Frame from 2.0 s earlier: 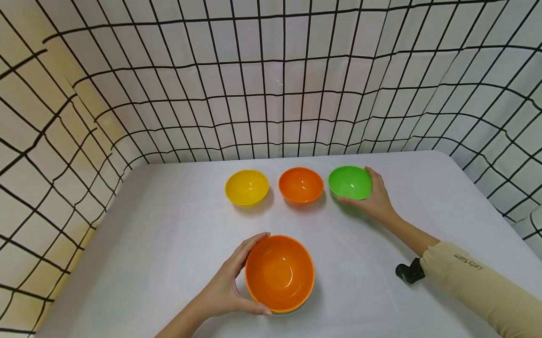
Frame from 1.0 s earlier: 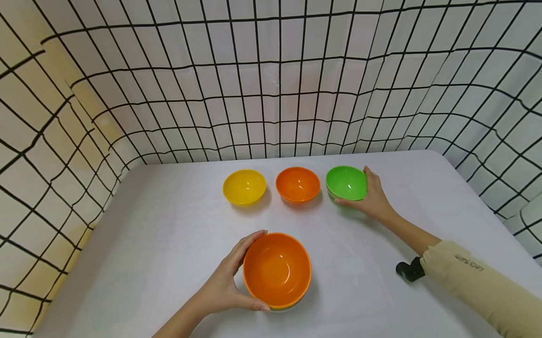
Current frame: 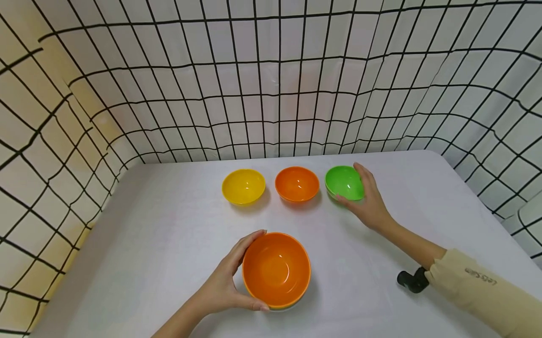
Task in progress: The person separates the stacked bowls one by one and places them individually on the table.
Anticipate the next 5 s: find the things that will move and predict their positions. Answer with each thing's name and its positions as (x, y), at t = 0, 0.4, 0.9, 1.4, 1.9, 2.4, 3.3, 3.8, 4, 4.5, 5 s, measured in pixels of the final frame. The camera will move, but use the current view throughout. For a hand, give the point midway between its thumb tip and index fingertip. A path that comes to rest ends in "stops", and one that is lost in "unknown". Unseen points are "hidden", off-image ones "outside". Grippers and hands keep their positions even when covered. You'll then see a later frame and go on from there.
orange plastic bowl: (277, 270) (277, 270) (277, 270) (277, 270) (277, 270) (277, 270) (276, 270) (276, 270) (275, 270) (275, 270) (285, 255)
right hand: (348, 179) (334, 187) (314, 207) (297, 234) (288, 248) (282, 264) (277, 269) (277, 269) (278, 269) (278, 267) (288, 254)

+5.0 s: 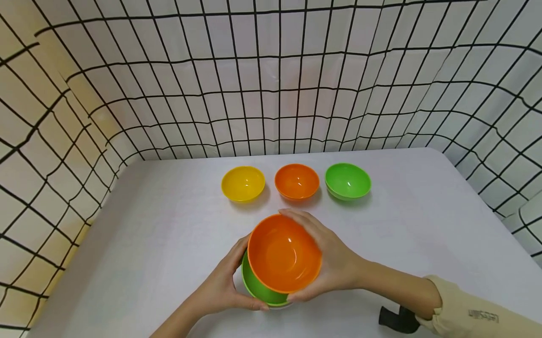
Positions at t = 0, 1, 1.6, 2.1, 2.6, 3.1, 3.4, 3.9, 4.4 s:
orange plastic bowl: (285, 253) (340, 225) (350, 217) (373, 199) (395, 188) (404, 183) (407, 180) (402, 177) (399, 178)
right hand: (287, 252) (340, 225) (350, 217) (375, 198) (397, 187) (409, 180) (412, 179) (409, 174) (405, 176)

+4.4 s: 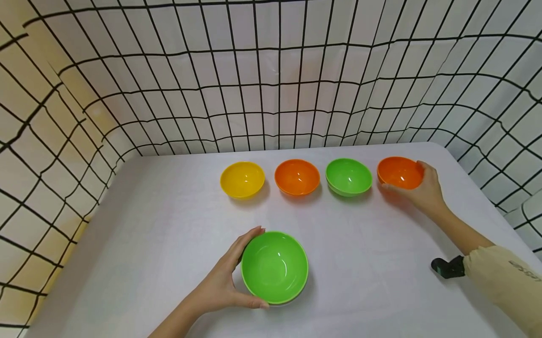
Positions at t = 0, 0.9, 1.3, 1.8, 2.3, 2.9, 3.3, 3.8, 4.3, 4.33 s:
right hand: (408, 172) (408, 174) (412, 171) (417, 165) (404, 158) (361, 174) (333, 189) (302, 213) (290, 233) (289, 235)

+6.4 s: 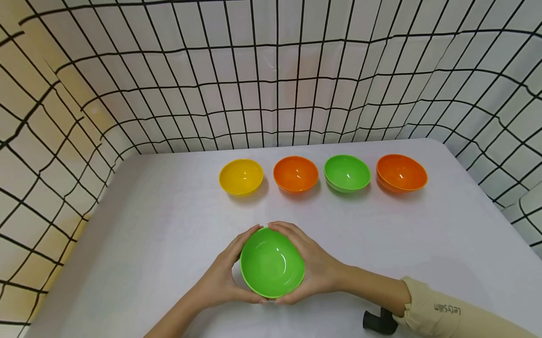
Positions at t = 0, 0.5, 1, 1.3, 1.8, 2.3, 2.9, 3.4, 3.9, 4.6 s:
green plastic bowl: (273, 263) (274, 261) (294, 244) (321, 233) (346, 227) (390, 223) (442, 225) stops
right hand: (277, 262) (279, 263) (300, 243) (326, 233) (350, 229) (393, 224) (443, 223) (449, 217) (449, 219) (429, 212)

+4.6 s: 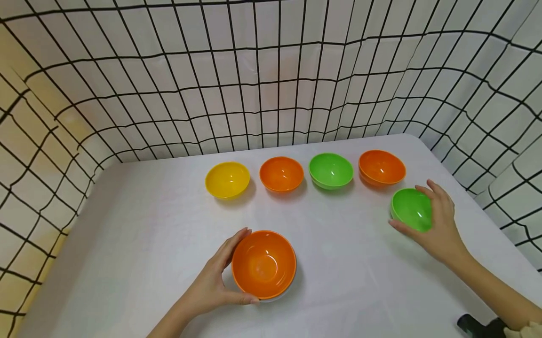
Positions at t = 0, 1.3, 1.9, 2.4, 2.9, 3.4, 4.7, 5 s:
orange plastic bowl: (264, 265) (264, 265) (264, 265) (264, 265) (263, 264) (264, 264) (265, 257) (281, 238)
right hand: (407, 203) (290, 224) (267, 248) (262, 255) (266, 264) (267, 264) (272, 258) (288, 239)

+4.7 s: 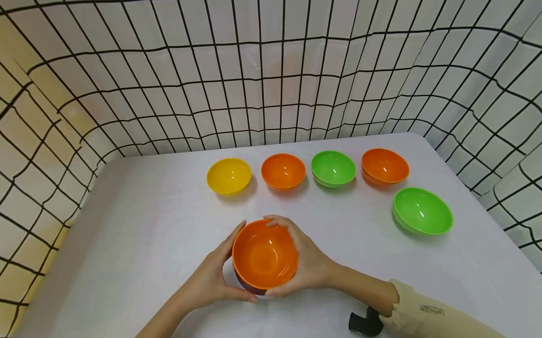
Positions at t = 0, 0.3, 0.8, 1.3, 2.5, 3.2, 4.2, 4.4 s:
orange plastic bowl: (265, 254) (282, 237) (310, 224) (333, 218) (350, 210) stops
right hand: (272, 255) (288, 237) (314, 223) (336, 217) (355, 206) (356, 206) (317, 216) (304, 221)

